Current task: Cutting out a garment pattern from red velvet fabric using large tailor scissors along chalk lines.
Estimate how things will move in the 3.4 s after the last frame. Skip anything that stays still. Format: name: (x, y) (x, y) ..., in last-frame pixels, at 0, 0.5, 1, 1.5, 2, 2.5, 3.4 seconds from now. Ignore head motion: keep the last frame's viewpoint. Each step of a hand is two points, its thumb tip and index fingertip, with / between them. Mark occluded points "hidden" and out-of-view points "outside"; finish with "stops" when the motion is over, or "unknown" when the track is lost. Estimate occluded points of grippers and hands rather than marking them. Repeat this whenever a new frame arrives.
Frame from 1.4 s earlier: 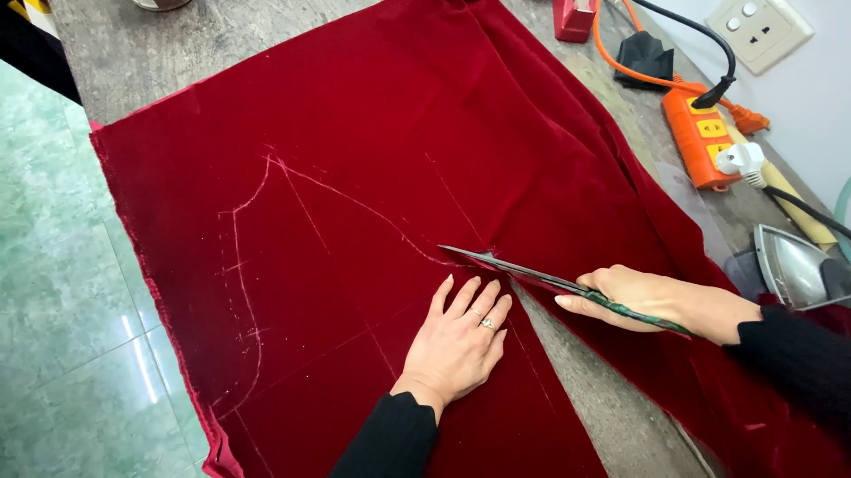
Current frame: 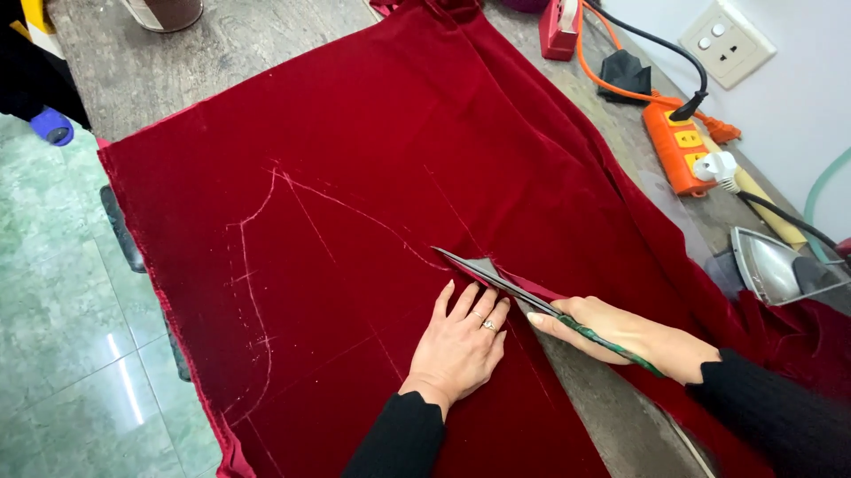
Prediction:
large tailor scissors with green handles: (540, 304) (526, 304) (525, 309) (512, 303) (510, 300) (501, 290) (486, 268)
right hand: (531, 320)/(564, 332) (516, 317)/(544, 332) (509, 318)/(545, 333) (492, 307)/(488, 324) (489, 306)/(483, 328) (481, 294)/(486, 325) (470, 276)/(498, 304)

